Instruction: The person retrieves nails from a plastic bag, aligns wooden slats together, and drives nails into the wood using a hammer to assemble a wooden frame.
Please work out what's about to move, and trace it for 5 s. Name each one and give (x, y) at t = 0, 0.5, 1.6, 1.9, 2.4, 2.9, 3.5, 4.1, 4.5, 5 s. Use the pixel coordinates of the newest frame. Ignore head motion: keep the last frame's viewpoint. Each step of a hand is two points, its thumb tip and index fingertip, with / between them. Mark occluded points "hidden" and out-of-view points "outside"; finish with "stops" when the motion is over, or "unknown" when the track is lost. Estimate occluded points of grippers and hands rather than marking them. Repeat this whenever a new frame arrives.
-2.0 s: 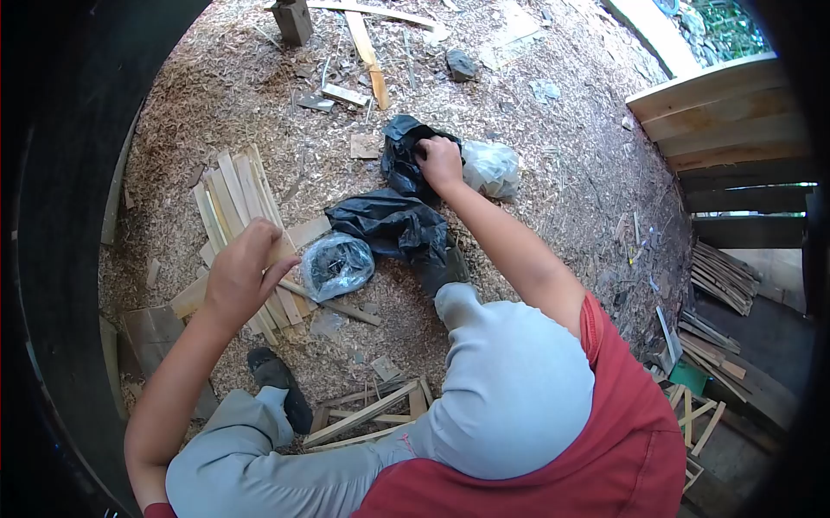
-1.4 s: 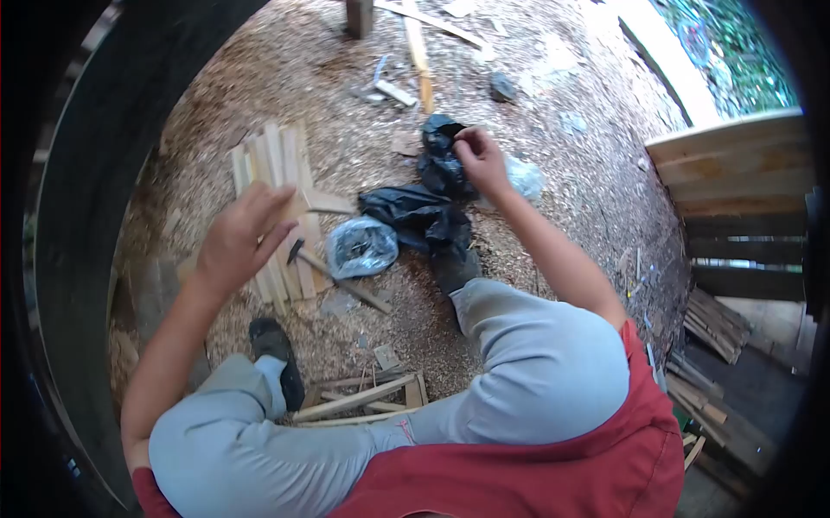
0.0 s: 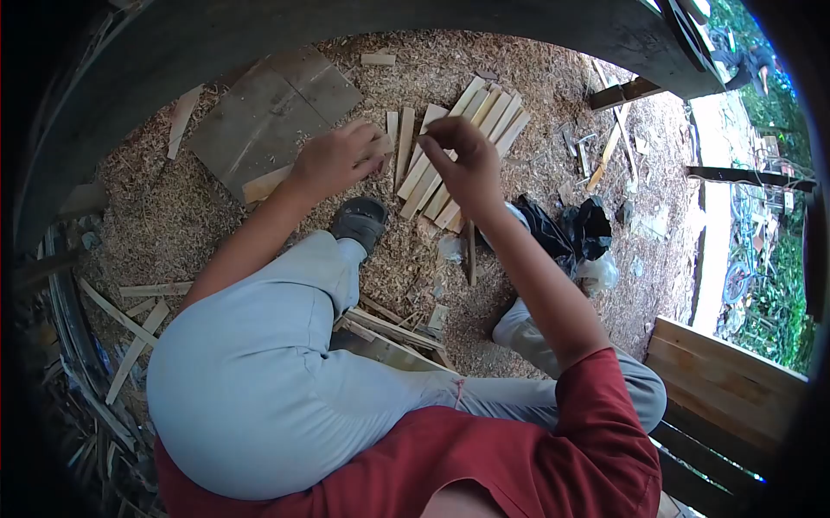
wooden-handled hammer: (469, 234) (469, 234) (469, 234) (469, 234) (469, 234) (469, 234) (467, 212) (461, 180) (438, 160) (426, 160)
pale wooden slat: (283, 180) (295, 166) stops
thin metal nail: (423, 135) (398, 136) (391, 135) (389, 135) (384, 131) hidden hidden (385, 137) stops
left hand: (380, 159)/(378, 138) (388, 141)/(380, 128) stops
right hand: (424, 140)/(427, 131) (403, 139)/(406, 133) (399, 139)/(401, 134) (400, 139)/(399, 133) (402, 142)/(395, 132) (437, 174)/(440, 164) (470, 214)/(472, 194) (454, 186)/(454, 169) (439, 183)/(432, 139) (432, 184)/(416, 138)

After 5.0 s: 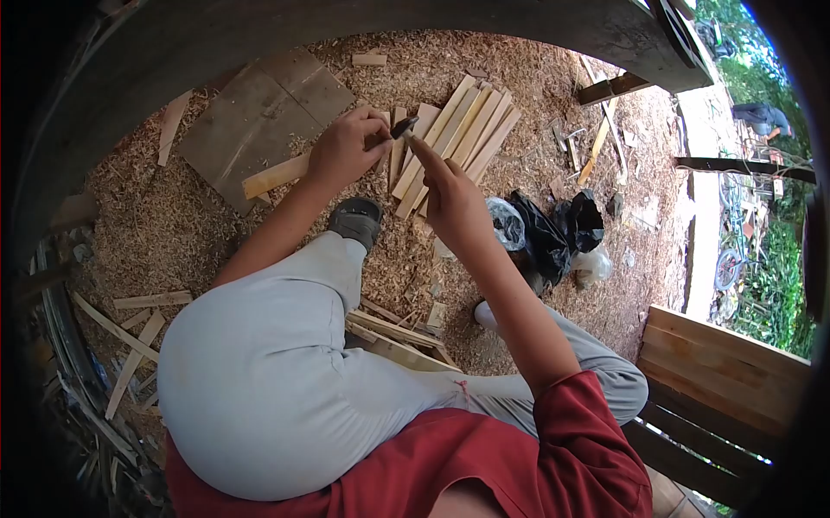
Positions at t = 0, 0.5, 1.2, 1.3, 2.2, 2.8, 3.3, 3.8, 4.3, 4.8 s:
wooden-handled hammer: (424, 159) (431, 155) (422, 165) (430, 160) (450, 166) (461, 153) (446, 149) (437, 150) stops
pale wooden slat: (294, 170) (296, 168) (297, 169) (296, 168) (301, 152) (306, 155) (303, 158) stops
thin metal nail: (385, 139) (385, 138) (385, 139) (385, 139) (404, 129) stops
left hand: (389, 144)/(383, 138) (390, 144)/(383, 138) (390, 144)/(383, 139) (388, 144)/(381, 139) (407, 134)/(401, 130) (403, 132)/(398, 128) (403, 136)/(396, 134) stops
right hand: (432, 183)/(416, 138) (434, 181)/(424, 132) (428, 189)/(413, 146) (434, 182)/(424, 139) (435, 163)/(436, 163) (448, 164)/(451, 153) (443, 171)/(439, 135) (444, 169)/(432, 134) stops

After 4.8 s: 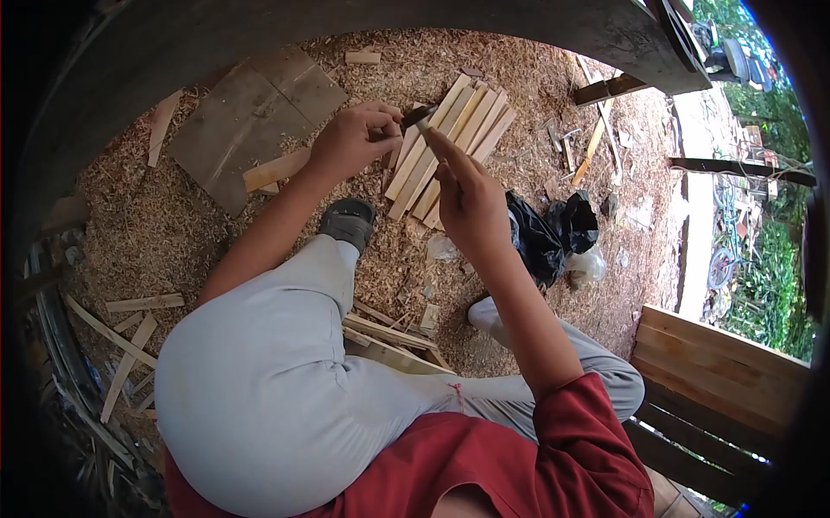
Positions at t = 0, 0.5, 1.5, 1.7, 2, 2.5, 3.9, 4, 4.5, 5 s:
wooden-handled hammer: (434, 152) (434, 140) (427, 129) (426, 129) (426, 129) (444, 153) (429, 157) (430, 154) (429, 158) (434, 153)
right hand: (441, 174)/(429, 131) (417, 144)/(426, 143) (399, 136)/(412, 137) (398, 135)/(411, 136) (400, 134)/(413, 138) (445, 167)/(447, 140) (436, 177)/(422, 139) (436, 171)/(422, 132) (434, 176)/(421, 137) (436, 178)/(422, 134)

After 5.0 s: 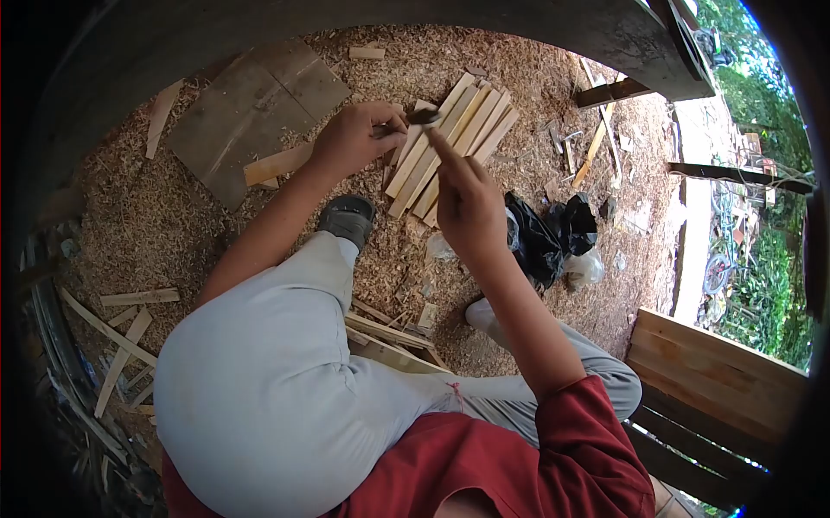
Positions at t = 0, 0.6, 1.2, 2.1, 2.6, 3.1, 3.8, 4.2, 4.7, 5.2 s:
right hand: (442, 177)/(430, 132) (443, 176)/(436, 132) (441, 175)/(434, 133) (441, 177)/(432, 136) (446, 175)/(441, 129) (441, 184)/(431, 140) (444, 176)/(432, 133) (450, 174)/(448, 125) (441, 184)/(428, 138) (449, 178)/(445, 129)

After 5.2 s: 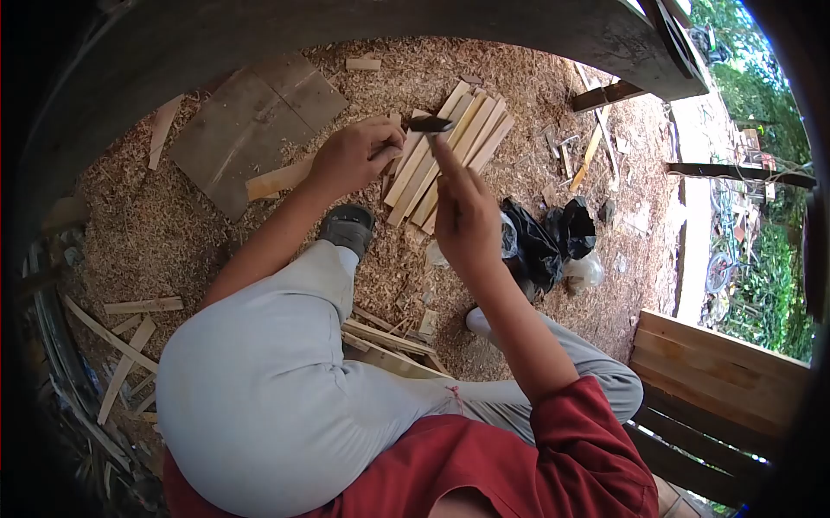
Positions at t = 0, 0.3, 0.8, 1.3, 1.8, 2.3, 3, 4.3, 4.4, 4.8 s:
wooden-handled hammer: (444, 158) (450, 156) (434, 166) (427, 175) (446, 159) (412, 141) (405, 143) (415, 138) (414, 140) (412, 147)
left hand: (393, 151)/(396, 145) (395, 152)/(398, 144) (396, 154)/(396, 147) (397, 149)/(397, 142) (399, 151)/(393, 113) (388, 172)/(370, 158) (380, 172)/(371, 155) (391, 163)/(371, 149) (392, 161)/(371, 148) (393, 164)/(379, 144)
right hand: (443, 186)/(437, 138) (443, 188)/(438, 140) (438, 192)/(425, 143) (434, 198)/(420, 155) (448, 185)/(443, 136) (398, 160)/(413, 160) (396, 162)/(413, 159) (405, 155)/(416, 156) stops

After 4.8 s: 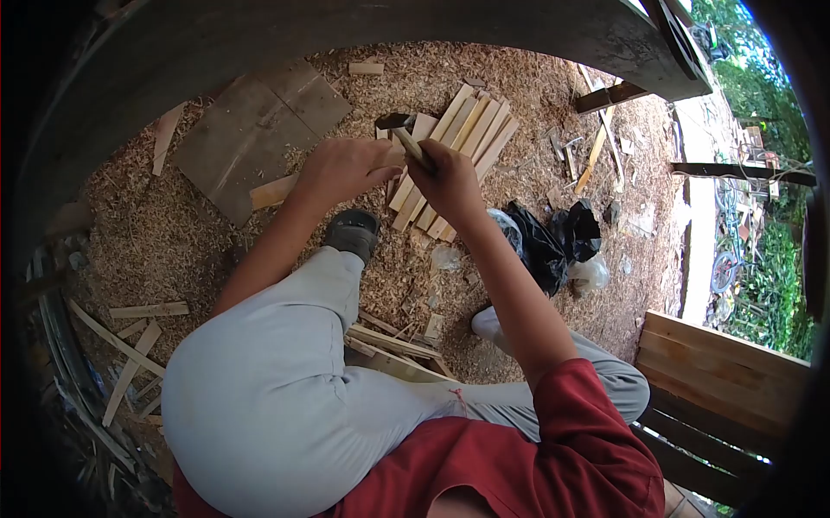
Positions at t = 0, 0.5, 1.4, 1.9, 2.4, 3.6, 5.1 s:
wooden-handled hammer: (416, 153) (429, 158) (438, 175) (435, 172) hidden (453, 154) (420, 160)
right hand: (408, 160)/(416, 157) (428, 174)/(430, 148) (447, 199)/(430, 155) (445, 197)/(428, 150) unknown

